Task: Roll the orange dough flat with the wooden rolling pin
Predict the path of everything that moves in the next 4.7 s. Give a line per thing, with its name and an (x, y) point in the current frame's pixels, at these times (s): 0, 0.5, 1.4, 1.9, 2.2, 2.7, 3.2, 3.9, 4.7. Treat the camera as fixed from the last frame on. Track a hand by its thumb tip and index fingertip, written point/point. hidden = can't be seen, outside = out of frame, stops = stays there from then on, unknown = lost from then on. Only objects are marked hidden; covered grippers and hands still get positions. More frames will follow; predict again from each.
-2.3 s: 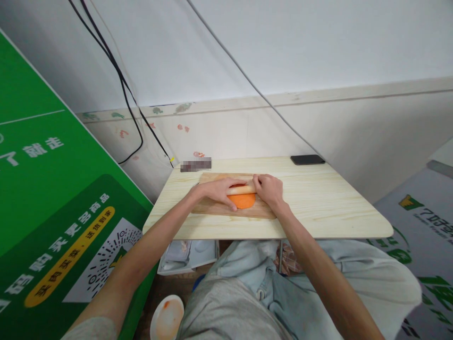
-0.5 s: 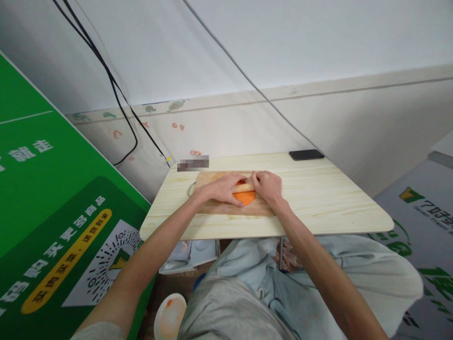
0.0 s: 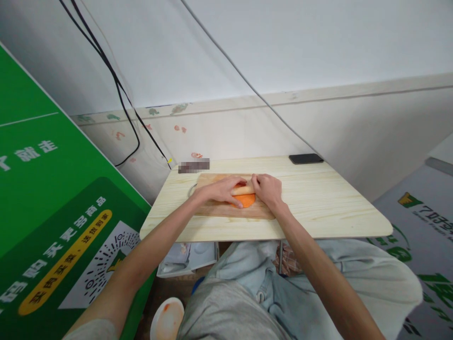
wooden rolling pin: (244, 190) (244, 190) (243, 197) (244, 205) (243, 202) (241, 189) (241, 192) (241, 200) (242, 190)
left hand: (243, 208)/(248, 185) (239, 208)/(248, 185) (230, 188)/(232, 178) (229, 199)/(230, 186) (229, 196)/(230, 184) (227, 176)/(225, 167) (229, 178)/(230, 170) (229, 185)/(230, 175) (229, 177)/(228, 170)
right hand: (254, 174)/(254, 183) (254, 174)/(255, 184) (257, 189)/(257, 177) (258, 202)/(259, 188) (257, 198)/(258, 187) (252, 175)/(253, 170) (256, 182)/(256, 173) (255, 198)/(259, 185) (255, 179)/(256, 171)

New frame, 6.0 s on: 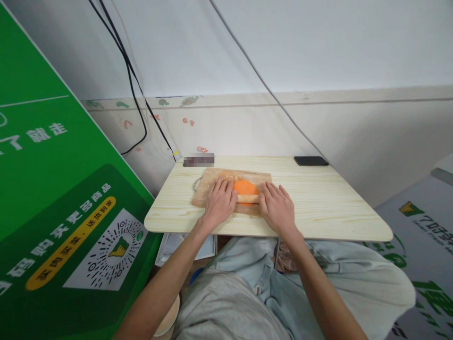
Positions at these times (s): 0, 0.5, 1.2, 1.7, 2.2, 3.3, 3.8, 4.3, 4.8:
wooden rolling pin: (248, 198) (246, 188) (248, 200) (246, 187) (244, 181) (245, 183) (245, 187) (247, 195) (245, 184)
left hand: (234, 191)/(234, 181) (233, 176)/(232, 168) (234, 193)/(234, 182) (234, 174)/(233, 168) (232, 165)/(233, 163) (234, 170)/(232, 162) (238, 175)/(236, 174) (242, 191)/(239, 184) (239, 173)/(235, 169)
right hand: (261, 194)/(261, 184) (259, 176)/(259, 169) (263, 195)/(261, 185) (257, 175)/(256, 172) (257, 167)/(258, 167) (255, 173)/(255, 172) (255, 178)/(255, 172) (257, 190)/(258, 180) (253, 174)/(254, 166)

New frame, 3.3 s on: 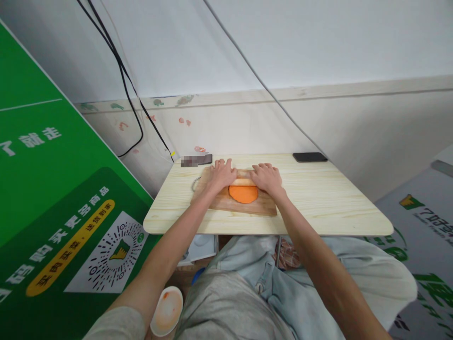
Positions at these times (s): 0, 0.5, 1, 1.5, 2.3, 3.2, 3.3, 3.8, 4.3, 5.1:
wooden rolling pin: (243, 181) (244, 185) (246, 194) (244, 183) (246, 189) (244, 180) (244, 180) (246, 189) (246, 189) (245, 182)
left hand: (233, 169)/(231, 161) (236, 174)/(235, 173) (241, 190)/(238, 182) (238, 172)/(234, 168) (240, 181)/(238, 177) (235, 168)/(235, 162) (235, 168)/(235, 163) (239, 181)/(238, 177) (239, 182)/(238, 178) (236, 174)/(234, 176)
right hand: (254, 171)/(254, 170) (253, 176)/(254, 170) (256, 188)/(257, 179) (252, 172)/(252, 164) (256, 182)/(256, 172) (253, 168)/(251, 164) (253, 169)/(252, 164) (257, 181)/(256, 173) (255, 179)/(255, 173) (249, 169)/(249, 166)

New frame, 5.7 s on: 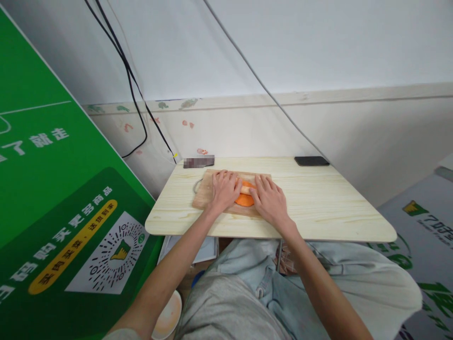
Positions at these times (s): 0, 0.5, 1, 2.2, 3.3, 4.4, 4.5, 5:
wooden rolling pin: (246, 190) (248, 179) (247, 162) (246, 163) (240, 180) stops
left hand: (239, 178)/(239, 177) (226, 170)/(225, 163) (253, 204)/(251, 179) (250, 197)/(247, 175) (220, 171)/(225, 172) (220, 177)/(225, 172) (222, 176)/(225, 170) (225, 172)/(228, 170)
right hand: (253, 188)/(255, 177) (262, 186)/(258, 179) (260, 172)/(257, 165) (259, 174)/(256, 165) (256, 176)/(250, 175) (263, 175)/(257, 170) (263, 175)/(259, 163) (258, 171)/(257, 162)

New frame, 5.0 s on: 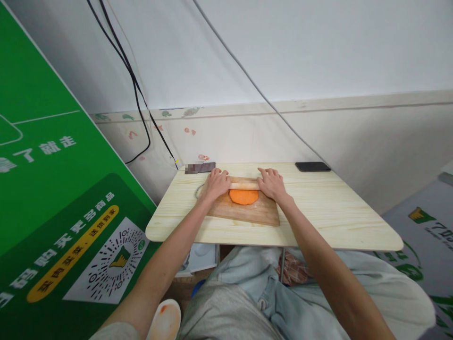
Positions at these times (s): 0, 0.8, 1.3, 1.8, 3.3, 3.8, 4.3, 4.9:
wooden rolling pin: (244, 186) (245, 195) (246, 197) (244, 185) (245, 188) (246, 192) (245, 186) (247, 188)
left hand: (226, 177)/(228, 175) (228, 189)/(230, 182) (229, 194)/(229, 185) (227, 177)/(227, 170) (226, 180)/(228, 184) (228, 181)/(230, 188) (229, 178)/(232, 178) (230, 177)/(232, 181)
right hand: (259, 176)/(258, 168) (262, 191)/(258, 183) (261, 193)/(261, 183) unknown

